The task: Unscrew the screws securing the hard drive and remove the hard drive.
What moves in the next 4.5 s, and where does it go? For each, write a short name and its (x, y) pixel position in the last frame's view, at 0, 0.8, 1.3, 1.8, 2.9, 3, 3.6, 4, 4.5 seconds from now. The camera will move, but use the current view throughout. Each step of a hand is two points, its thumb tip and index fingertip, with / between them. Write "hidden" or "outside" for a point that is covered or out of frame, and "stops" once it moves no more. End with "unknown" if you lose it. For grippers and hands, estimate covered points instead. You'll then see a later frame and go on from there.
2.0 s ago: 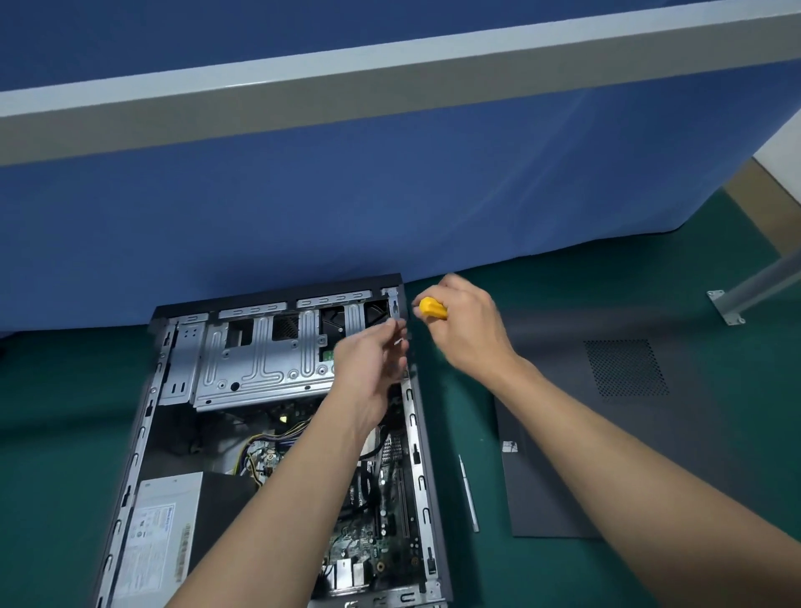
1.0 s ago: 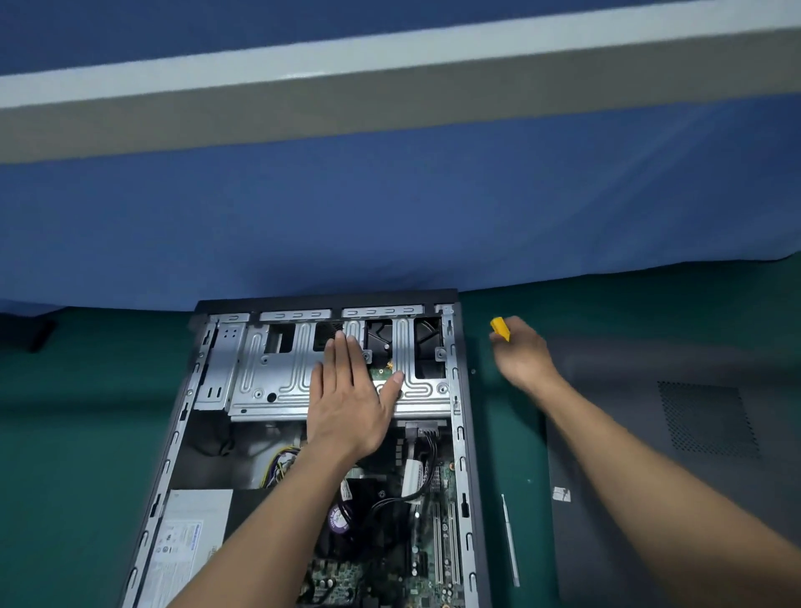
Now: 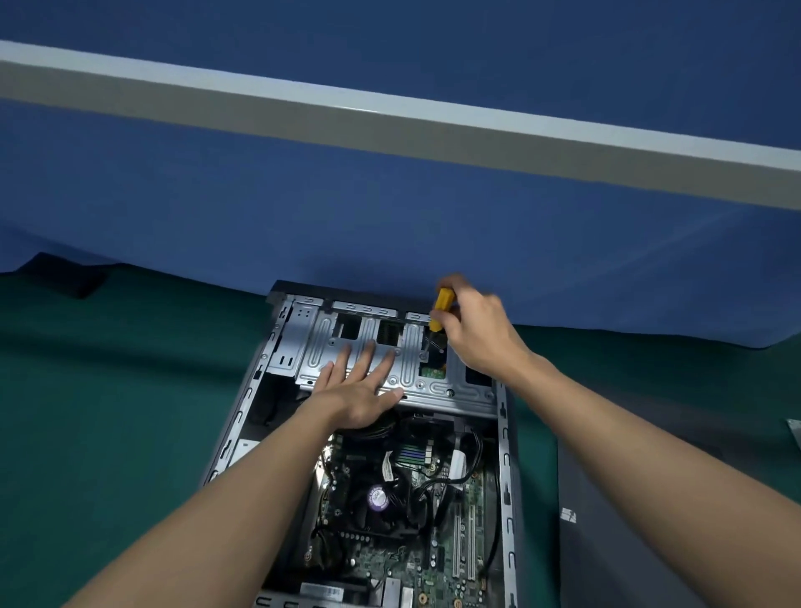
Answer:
yellow-handled screwdriver: (438, 317) (441, 315) (435, 317) (423, 326) (436, 328) (435, 328) (432, 331) (439, 331) (431, 332)
right hand: (435, 307)/(437, 293) (438, 302)/(442, 290) (429, 303)/(454, 305) (433, 305)/(441, 312) (411, 306)/(450, 315) (422, 299)/(454, 310) (438, 308)/(450, 311) (424, 307)/(457, 314) (427, 310)/(444, 314)

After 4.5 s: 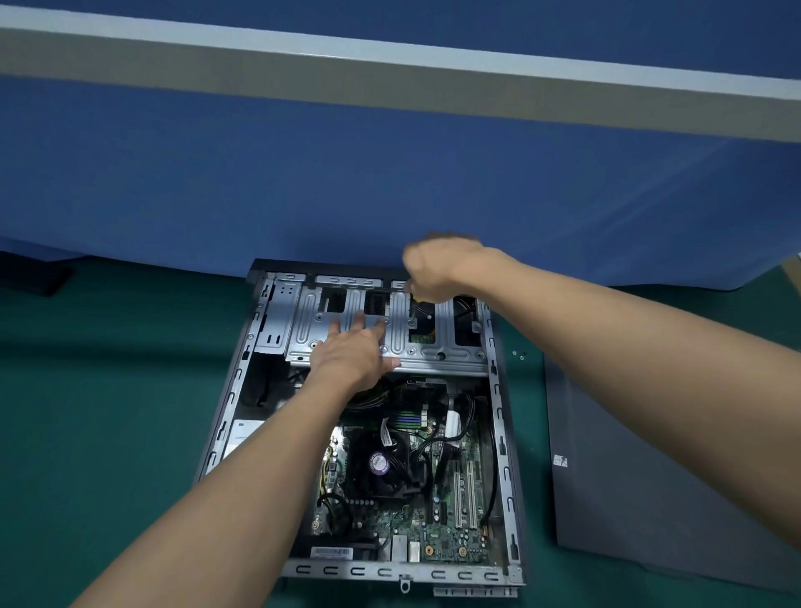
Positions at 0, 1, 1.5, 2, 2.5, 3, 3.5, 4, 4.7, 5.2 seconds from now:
yellow-handled screwdriver: (417, 297) (414, 287) (410, 291) (418, 296) (419, 295) (416, 287) (415, 295) (420, 296) (425, 290) (425, 280)
left hand: (400, 356)/(384, 311) (399, 357)/(380, 316) (400, 358)/(381, 319) (401, 358)/(382, 321) (401, 358)/(384, 318) (400, 358)/(383, 316) (401, 357)/(384, 316) (401, 358)/(383, 319) (409, 322)/(409, 321) (408, 321)/(410, 318)
right hand: (411, 275)/(428, 278) (426, 273)/(419, 279) (403, 282)/(417, 275) (398, 269)/(431, 273) (410, 267)/(430, 271) (425, 273)/(422, 279) (408, 280)/(429, 274) (408, 278)/(443, 278) (438, 273)/(431, 271) (435, 271)/(418, 267)

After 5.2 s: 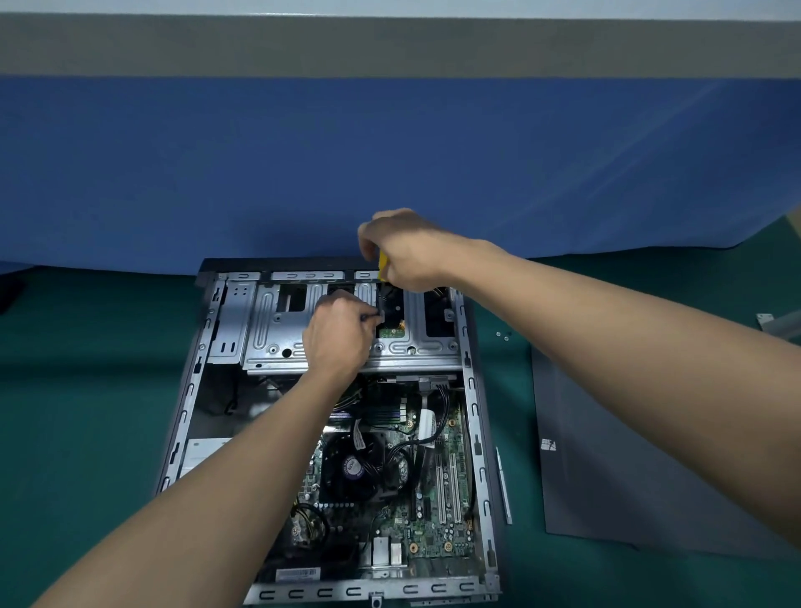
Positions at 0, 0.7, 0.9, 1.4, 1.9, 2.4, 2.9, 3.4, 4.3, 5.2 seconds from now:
yellow-handled screwdriver: (383, 271) (454, 306) (446, 310) (468, 294) (555, 329) (568, 338) (488, 334) (500, 403) hidden hidden
hard drive with green circuit board: (392, 326) (392, 326) (392, 326) (392, 326) (392, 326) (392, 326) (392, 326) (392, 326) (388, 327) (390, 449)
small silver screw: (379, 318) (387, 316) (389, 316) (394, 314) (495, 321) (520, 332) hidden hidden hidden hidden
left hand: (375, 314)/(377, 310) (378, 314)/(371, 316) (385, 315)/(377, 315) (389, 313)/(389, 310) (495, 326)/(498, 329) (506, 334)/(512, 333) (437, 338)/(402, 297) (437, 339)/(401, 300) (405, 383)/(397, 374) (394, 466)/(381, 440)
right hand: (394, 260)/(375, 257) (457, 297)/(453, 305) (449, 305)/(452, 306) (484, 286)/(453, 307) (504, 335)/(507, 329) (528, 332)/(525, 340) (491, 346)/(497, 344) (499, 407)/(500, 410) (467, 374)/(470, 392) (468, 371)/(475, 386)

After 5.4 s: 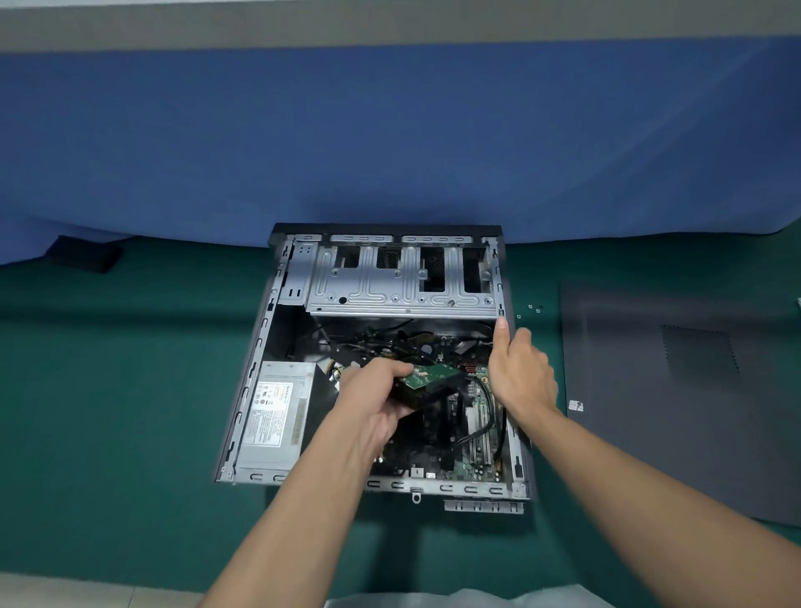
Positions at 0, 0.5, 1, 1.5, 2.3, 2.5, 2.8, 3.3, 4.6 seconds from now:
hard drive with green circuit board: (423, 379) (369, 314) (436, 253) (421, 258) (402, 259) (402, 257) (397, 263) (365, 249) (384, 266)
black SATA data cable with white tag: (488, 420) (488, 420) (521, 376) (517, 353) (502, 346) (493, 351) (492, 353) (483, 338) hidden
left hand: (417, 376)/(403, 364) (399, 332)/(376, 313) (443, 256)/(424, 244) (437, 258)/(399, 251) (420, 257)/(381, 254) (417, 256)/(390, 253) (412, 260)/(387, 262) (383, 248)/(354, 248) (403, 262)/(374, 266)
right hand: (504, 318)/(510, 344) (526, 313)/(514, 340) (481, 299)/(476, 333) (466, 294)/(458, 314) (458, 288)/(446, 303) (454, 288)/(436, 303) (455, 296)/(441, 304) (467, 309)/(460, 298) (432, 275)/(438, 311)

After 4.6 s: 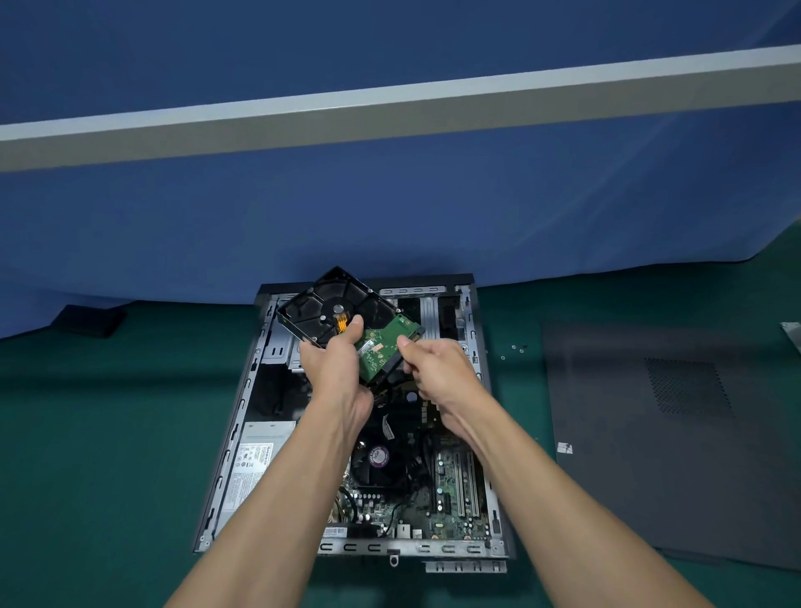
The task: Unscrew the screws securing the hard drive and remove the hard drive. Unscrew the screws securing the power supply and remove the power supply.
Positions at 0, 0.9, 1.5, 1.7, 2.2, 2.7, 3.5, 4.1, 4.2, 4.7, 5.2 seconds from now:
hard drive with green circuit board: (352, 326) (532, 319) (585, 362) (580, 354) (582, 347) (585, 358) stops
black SATA data cable with white tag: hidden hidden hidden hidden hidden hidden (413, 478) (452, 473) (453, 479) (456, 482) (449, 473)
left hand: (370, 321)/(344, 326) (490, 288)/(535, 311) (493, 350)/(471, 311) (494, 349)/(471, 311) (490, 350)/(474, 311) (396, 375)/(390, 334) (346, 407)/(348, 357) (330, 407)/(344, 358) stops
right hand: (398, 332)/(404, 367) (507, 364)/(589, 287) (557, 387)/(608, 348) (549, 381)/(598, 345) (555, 359)/(604, 345) (399, 469)/(417, 446) (442, 428)/(436, 415) (440, 403)/(438, 409) (433, 405)/(439, 415) (435, 412)/(443, 422) (433, 404)/(437, 418)

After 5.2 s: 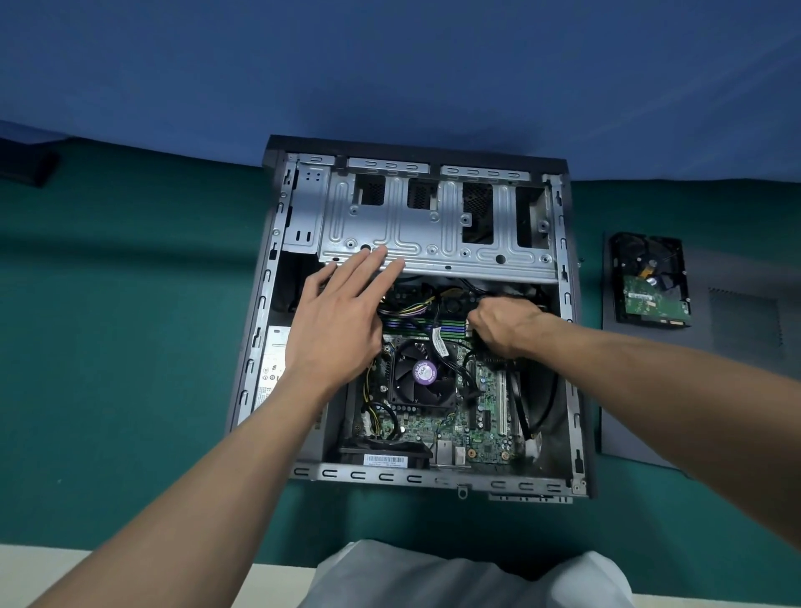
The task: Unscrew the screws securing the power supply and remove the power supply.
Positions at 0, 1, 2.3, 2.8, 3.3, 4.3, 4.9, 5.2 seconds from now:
black SATA data cable with white tag: (521, 404) (534, 303) (782, 302) (729, 308) (702, 304) (702, 304) (702, 304) hidden
left hand: (369, 313)/(392, 255) (380, 315)/(396, 251) (606, 301)/(586, 234) (605, 303)/(590, 236) (407, 298)/(376, 244) (360, 307)/(345, 257) stops
right hand: (484, 318)/(489, 334) (522, 292)/(533, 266) (718, 327)/(698, 337) (666, 342)/(656, 351) (541, 336)/(534, 331) (436, 305)/(441, 317) (426, 283)/(423, 290) (430, 284)/(425, 270)

